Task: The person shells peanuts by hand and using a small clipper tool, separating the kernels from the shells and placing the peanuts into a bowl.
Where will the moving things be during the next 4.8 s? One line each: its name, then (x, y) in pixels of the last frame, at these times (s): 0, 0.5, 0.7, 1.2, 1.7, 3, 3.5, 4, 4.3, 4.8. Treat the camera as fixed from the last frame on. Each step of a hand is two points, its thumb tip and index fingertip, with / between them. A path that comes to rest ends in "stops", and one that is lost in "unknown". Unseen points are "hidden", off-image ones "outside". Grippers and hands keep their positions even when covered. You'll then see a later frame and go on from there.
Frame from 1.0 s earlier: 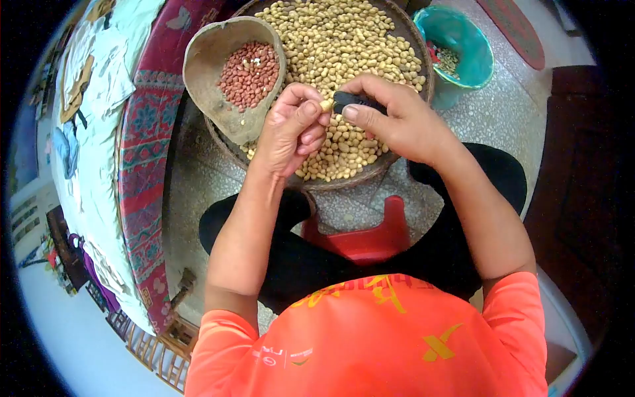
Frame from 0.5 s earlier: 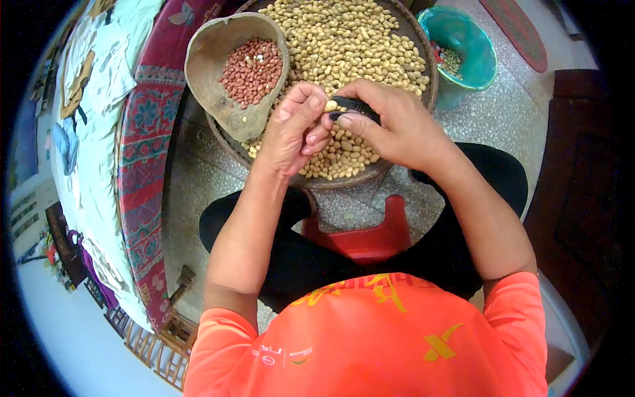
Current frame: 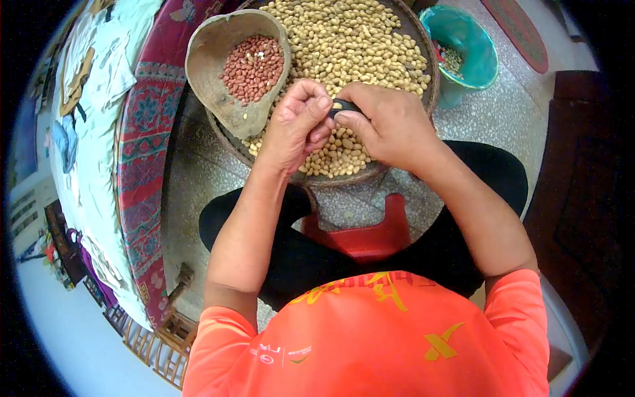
small black clipper: (347, 108) (342, 111) (342, 111) (343, 112) (357, 82) (366, 105) (359, 112) (355, 113) (379, 70) (387, 76)
peanut in shell: (335, 105) (333, 109) (335, 111) (329, 106) (322, 102) hidden hidden hidden hidden hidden
peanut in shell: hidden hidden hidden hidden hidden (339, 109) (347, 110) (327, 109) (315, 109) hidden
left hand: (326, 98)/(322, 99) (328, 98)/(324, 100) (327, 100)/(323, 98) (327, 97)/(326, 96) (313, 89)/(323, 92) (330, 100)/(340, 116) (337, 100)/(337, 117) (340, 98)/(340, 119) (307, 91)/(316, 99) (347, 132)/(345, 124)
right hand: (341, 119)/(352, 104) (339, 121)/(351, 107) (337, 124)/(350, 106) (334, 122)/(344, 104) (346, 93)/(357, 83) (354, 120)/(362, 105) (349, 124)/(362, 105) (345, 121)/(357, 107) (360, 84)/(367, 73) (368, 86)/(376, 77)

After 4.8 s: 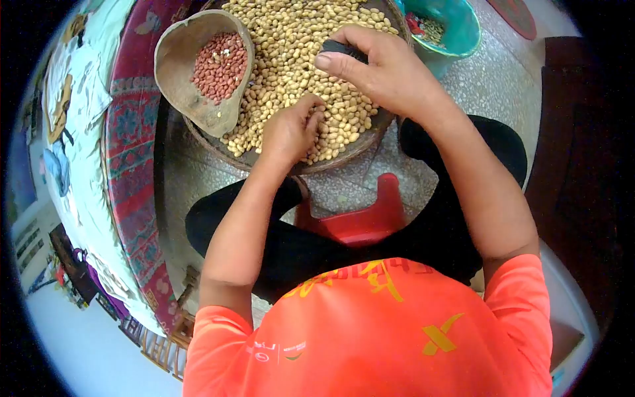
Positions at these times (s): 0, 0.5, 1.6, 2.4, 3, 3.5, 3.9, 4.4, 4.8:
small black clipper: (342, 51) (340, 54) (331, 78) (322, 83) (322, 87) (318, 89) (315, 95) (314, 91) (347, 31)
peanut in shell: hidden hidden (305, 85) (292, 90) (304, 88) (307, 89) (304, 95) hidden hidden
left hand: (319, 116)/(317, 108) (317, 117)/(311, 107) (295, 87)/(301, 87) (281, 82)/(290, 83) (300, 90)/(298, 82) (300, 93)/(298, 85) (297, 92)/(294, 91) (290, 87)/(293, 91) (304, 88)/(300, 90)
right hand: (320, 64)/(334, 54) (319, 69)/(332, 55) (323, 92)/(330, 73) (306, 98)/(317, 80) (311, 99)/(325, 84) (313, 103)/(328, 85) (307, 108)/(322, 91) (307, 103)/(320, 85) (330, 39)/(340, 41)

